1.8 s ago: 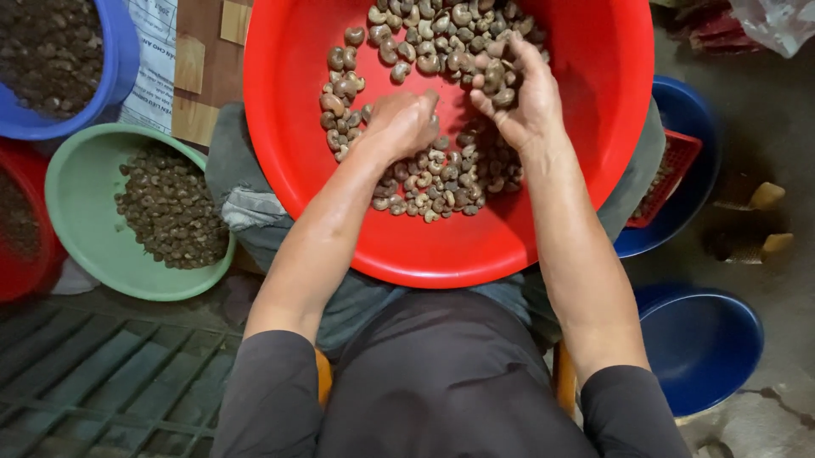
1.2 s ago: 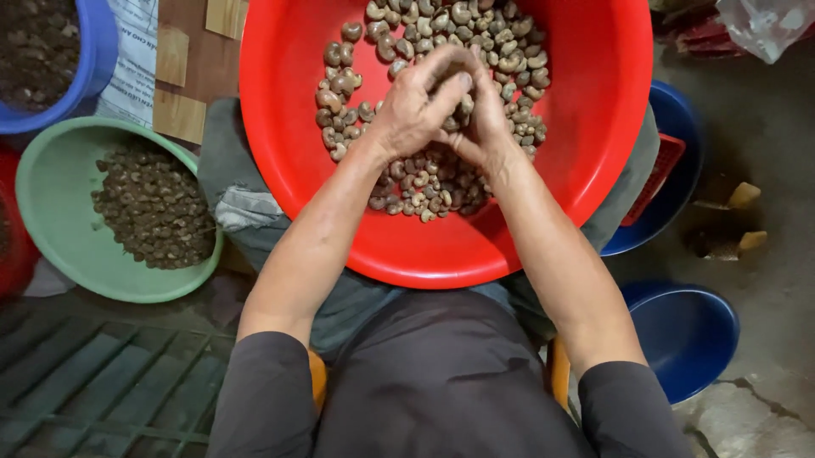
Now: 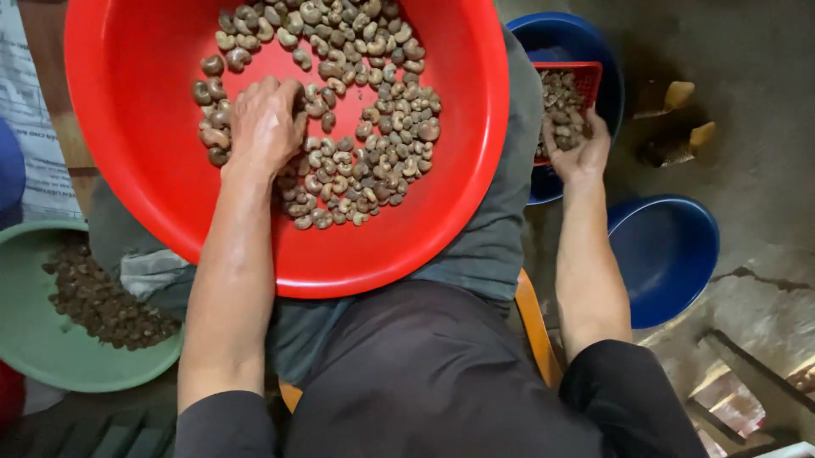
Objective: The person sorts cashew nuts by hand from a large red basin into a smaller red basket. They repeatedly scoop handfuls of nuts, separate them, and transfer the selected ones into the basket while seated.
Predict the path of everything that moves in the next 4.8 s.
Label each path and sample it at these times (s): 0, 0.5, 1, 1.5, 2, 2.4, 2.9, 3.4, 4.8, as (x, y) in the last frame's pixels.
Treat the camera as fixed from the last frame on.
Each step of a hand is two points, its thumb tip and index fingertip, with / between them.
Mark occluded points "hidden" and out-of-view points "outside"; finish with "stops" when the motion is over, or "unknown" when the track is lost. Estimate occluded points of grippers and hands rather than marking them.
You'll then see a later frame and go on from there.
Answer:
left hand: (300, 117)/(289, 96) (280, 75)/(283, 59) (267, 81)/(274, 81) (283, 123)/(275, 121) (300, 135)/(283, 127) (278, 103)/(271, 95) (278, 75)/(277, 67) (292, 79)/(285, 88) (289, 118)/(296, 125)
right hand: (587, 113)/(574, 113) (602, 38)/(602, 22) (325, 116)/(339, 102) (321, 104)/(325, 98) (323, 94)/(322, 89) (327, 105)/(324, 94) (342, 24)/(326, 40) (341, 92)/(346, 78) (336, 30)/(338, 48)

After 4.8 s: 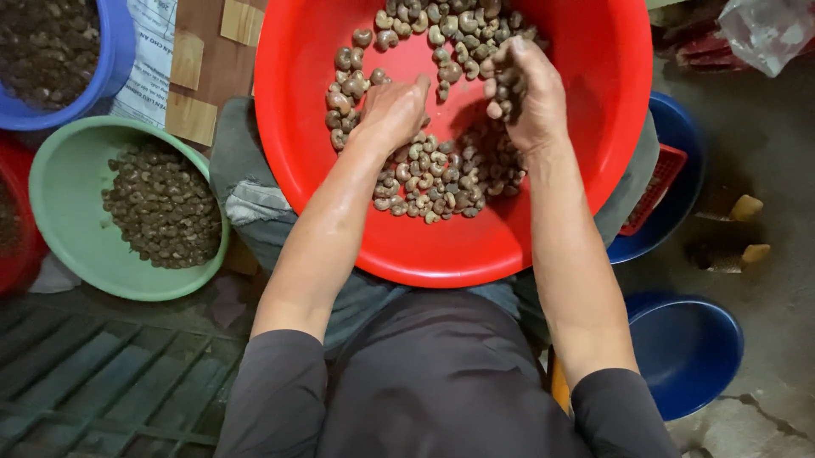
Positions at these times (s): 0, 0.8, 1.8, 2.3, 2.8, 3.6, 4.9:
handful of cashew nuts: (509, 92) hidden (481, 90) (464, 94) (666, 103) (638, 208) hidden
left hand: (408, 101)/(411, 110) (423, 60)/(421, 46) (432, 83)/(417, 80) (442, 53)/(440, 43) (431, 72)/(432, 48) (435, 114)/(464, 99) (382, 59)/(395, 56)
right hand: (517, 42)/(505, 57) (445, 89)/(455, 87) (500, 59)/(474, 67) (476, 59)/(452, 66) (702, 80)/(668, 70) (665, 200)/(646, 193) (474, 91)/(468, 77)

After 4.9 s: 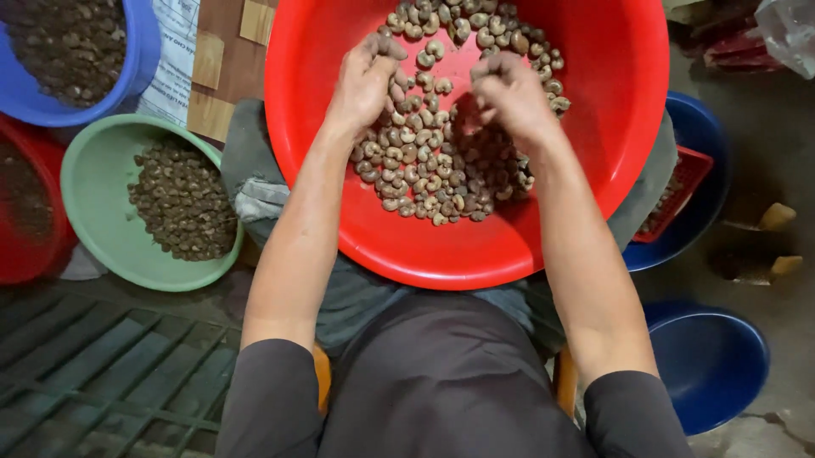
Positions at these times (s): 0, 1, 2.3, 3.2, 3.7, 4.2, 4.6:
left hand: (389, 61)/(402, 57) (440, 76)/(438, 61) (418, 50)/(410, 51) (400, 79)/(390, 81) (433, 75)/(422, 73) (431, 77)/(431, 80) (438, 118)/(425, 133)
right hand: (481, 92)/(476, 78) (487, 65)/(482, 70) (481, 52)/(468, 51) (457, 64)/(459, 70) (461, 96)/(469, 85) (456, 89)/(463, 91) (531, 33)/(498, 40)

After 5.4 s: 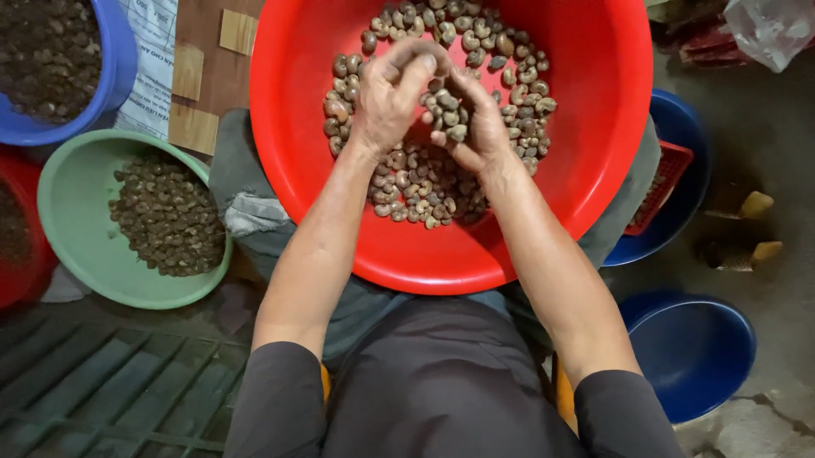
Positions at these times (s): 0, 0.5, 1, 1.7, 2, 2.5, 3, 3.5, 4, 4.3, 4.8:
handful of cashew nuts: (446, 111) (723, 146) (646, 210) hidden hidden hidden hidden hidden hidden hidden hidden
handful of cashew nuts: hidden hidden hidden hidden hidden hidden (534, 117) (537, 111) (540, 105) (541, 102) (531, 111)
left hand: (429, 66)/(446, 62) (413, 56)/(422, 57) (437, 74)/(439, 74) (443, 133)/(437, 131) (427, 121)/(438, 100) (434, 112)/(434, 103) (430, 104)/(437, 105) (440, 58)/(442, 66) (432, 100)/(425, 94) (436, 71)/(449, 75) (443, 78)/(448, 70)
right hand: (461, 69)/(437, 74) (774, 116)/(747, 108) (691, 198)/(666, 185) (537, 150)/(550, 124) (506, 152)/(503, 135) (504, 134)/(509, 125) (532, 82)/(523, 91) (474, 130)/(489, 139) (488, 102)/(486, 109) (562, 62)/(545, 72) (489, 119)/(507, 116)

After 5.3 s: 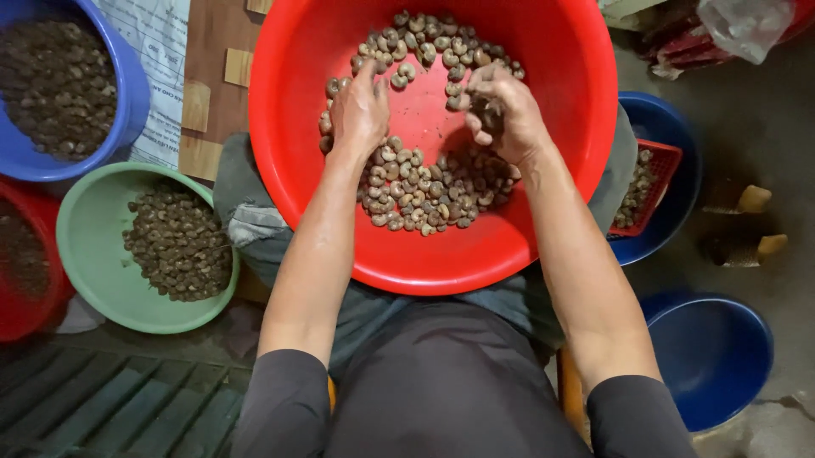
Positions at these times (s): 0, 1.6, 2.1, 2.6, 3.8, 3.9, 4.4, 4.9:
handful of cashew nuts: (488, 112) hidden (504, 90) hidden (443, 123) (451, 122) (563, 115) (649, 209)
left hand: (381, 81)/(382, 67) (397, 73)/(395, 61) (394, 104)/(394, 107) (385, 106)/(387, 110) (460, 100)/(456, 96) (457, 94)/(457, 90) (419, 77)/(420, 71) (429, 82)/(428, 83)
right hand: (479, 82)/(474, 83) (461, 110)/(483, 137) (516, 44)/(491, 64) (467, 121)/(489, 113) (452, 70)/(432, 93) (456, 64)/(436, 91) (608, 68)/(567, 83) (680, 199)/(661, 191)

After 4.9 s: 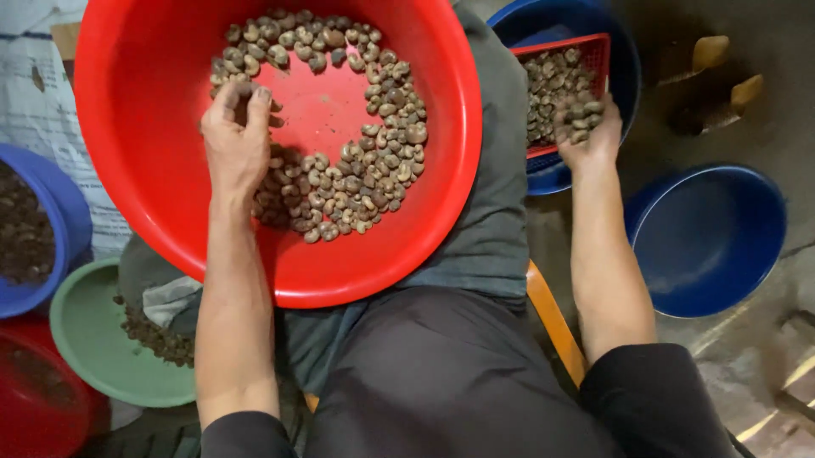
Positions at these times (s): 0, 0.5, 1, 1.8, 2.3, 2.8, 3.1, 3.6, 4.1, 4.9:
handful of cashew nuts: hidden hidden hidden hidden hidden (172, 144) (209, 133) (201, 133) (191, 133) hidden
left hand: (263, 97)/(266, 96) (243, 153)/(240, 147) (266, 146)/(266, 154) (268, 151)/(262, 162) (261, 149)/(253, 138) (152, 133)/(164, 116) (185, 107)/(197, 105) (246, 131)/(242, 124) (181, 115)/(202, 115) (225, 114)/(234, 122)
right hand: (610, 94)/(586, 95) (598, 57)/(594, 51) (302, 121)/(289, 100) (286, 131)/(284, 126) (303, 149)/(305, 139) (320, 152)/(331, 147) (287, 139)/(276, 142) (295, 169)/(303, 151) (321, 166)/(312, 152) (274, 159)/(292, 157)

